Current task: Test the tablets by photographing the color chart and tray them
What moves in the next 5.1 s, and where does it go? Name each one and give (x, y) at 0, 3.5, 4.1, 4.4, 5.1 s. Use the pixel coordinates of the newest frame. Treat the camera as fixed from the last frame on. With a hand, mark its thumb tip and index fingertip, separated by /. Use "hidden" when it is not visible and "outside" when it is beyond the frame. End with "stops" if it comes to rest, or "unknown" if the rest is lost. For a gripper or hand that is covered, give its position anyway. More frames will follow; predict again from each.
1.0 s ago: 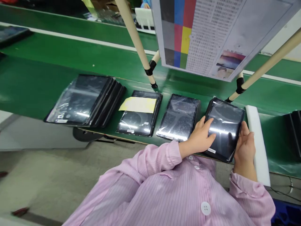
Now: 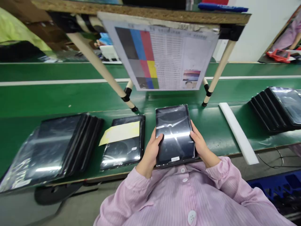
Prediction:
black tablet in clear film: (174, 134) (182, 127) (186, 135) (187, 135) (188, 133)
left hand: (162, 131)/(158, 125) (167, 135)/(167, 126) (176, 128)/(169, 119) (176, 128)/(170, 119) (177, 123)/(170, 114)
right hand: (190, 130)/(188, 119) (209, 156)/(203, 151) (194, 121)/(195, 115) (194, 120)/(193, 114) (198, 121)/(199, 112)

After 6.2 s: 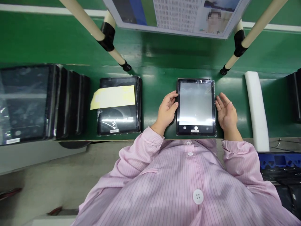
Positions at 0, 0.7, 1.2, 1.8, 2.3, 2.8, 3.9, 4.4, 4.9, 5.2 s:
white foam strip: (257, 110) (257, 104) (241, 122) (238, 121) (237, 119) (237, 122) (236, 125) (240, 127) (237, 125) (236, 124)
left hand: (178, 102)/(178, 95) (177, 114)/(178, 106) (175, 116)/(176, 108) (173, 114)/(173, 108) (173, 113)/(173, 108) (187, 137)/(194, 131) (178, 130)/(181, 120) (176, 79)/(179, 76) (176, 82)/(176, 77) (176, 81)/(177, 78)
right hand: (229, 102)/(219, 93) (250, 112)/(267, 96) (238, 130)/(233, 118) (236, 130)/(230, 117) (236, 129)/(231, 117) (234, 129)/(229, 117) stops

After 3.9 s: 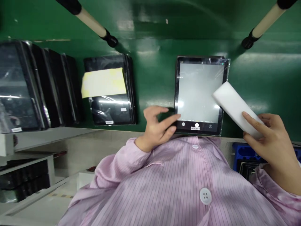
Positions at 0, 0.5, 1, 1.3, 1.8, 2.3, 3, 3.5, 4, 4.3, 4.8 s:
white foam strip: (252, 124) (256, 127) (252, 125) (251, 124) (250, 123) (247, 120) (252, 118) (264, 94) (266, 107) (271, 104) (276, 109)
left hand: (175, 127)/(180, 116) (175, 58)/(181, 51) (175, 61)/(178, 54) (176, 61)/(179, 55) (177, 60)/(179, 55) (180, 59)/(183, 54) (177, 61)/(184, 56) (176, 62)/(181, 57) (176, 67)/(179, 59) (181, 67)/(181, 59) (179, 84)/(180, 73)
right hand: (246, 131)/(243, 115) (247, 130)/(243, 115) (245, 131)/(241, 114) (245, 131)/(241, 114) (243, 131)/(240, 114) (244, 131)/(244, 114) (252, 128)/(253, 110) (254, 108)/(264, 90) (253, 104)/(261, 90) (250, 103)/(265, 86) (219, 104)/(226, 86)

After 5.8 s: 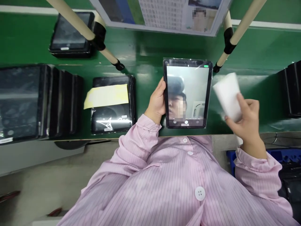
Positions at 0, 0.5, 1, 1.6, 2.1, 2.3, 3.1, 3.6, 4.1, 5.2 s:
black tablet in clear film: (187, 94) (187, 94) (188, 95) (189, 96) (188, 95) (187, 95) (188, 95) (184, 99) (184, 97) (189, 97)
white foam strip: (232, 105) (221, 112) (217, 111) (218, 112) (217, 112) (218, 112) (217, 112) (236, 95) (246, 112) (246, 112)
right hand: (225, 116)/(236, 93) (205, 102)/(210, 83) (203, 100)/(201, 89) (205, 101)/(203, 92) (206, 100)/(202, 92) (206, 100)/(203, 93) (207, 100)/(202, 91) (221, 84)/(228, 73) (209, 94)/(211, 83) (206, 89)/(211, 74)

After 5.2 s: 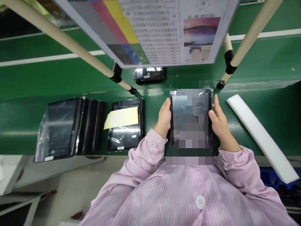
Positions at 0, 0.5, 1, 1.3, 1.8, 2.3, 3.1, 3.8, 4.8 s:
black tablet in clear film: (191, 121) (189, 120) (189, 120) (191, 122) (187, 127) (185, 127) stops
yellow and white sticker sheet: (121, 117) (121, 117) (121, 117) (121, 117) (121, 117) (130, 112) (160, 132) (159, 129) (114, 117)
left hand: (168, 96)/(174, 99) (169, 96)/(174, 98) (170, 98)/(175, 99) (174, 96)/(178, 95) (177, 130)/(176, 115) (120, 117)/(106, 109) (148, 145)/(163, 128) (159, 132)/(158, 125) (115, 119)/(97, 113)
right hand: (208, 111)/(214, 93) (193, 116)/(217, 93) (199, 122)/(217, 97) (208, 113)/(217, 96) (203, 116)/(209, 102) (203, 118)/(209, 104) (171, 137)/(171, 130) (167, 136)/(163, 131) (202, 143)/(205, 143)

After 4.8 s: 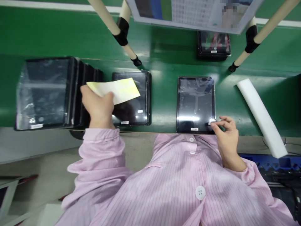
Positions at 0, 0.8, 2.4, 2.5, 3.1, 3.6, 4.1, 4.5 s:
white foam strip: (262, 117) (262, 117) (260, 113) (255, 115) (237, 117) (230, 108) (236, 106) (243, 109)
yellow and white sticker sheet: (114, 90) (121, 92) stops
small white sticker: (212, 121) (206, 124) hidden hidden hidden hidden hidden hidden
left hand: (117, 93)/(95, 82) (192, 72)/(195, 63) (172, 114)/(173, 115) (165, 117)/(166, 112) (182, 133)/(189, 128) (170, 126)/(178, 114) (178, 140)/(169, 102) (179, 137)/(171, 105)
right hand: (212, 121)/(214, 122) (221, 118)/(226, 115) (251, 125)/(256, 111) (249, 127)/(254, 111) (239, 130)/(234, 116) (241, 131)/(236, 114) (242, 131)/(236, 114) (245, 130)/(237, 115)

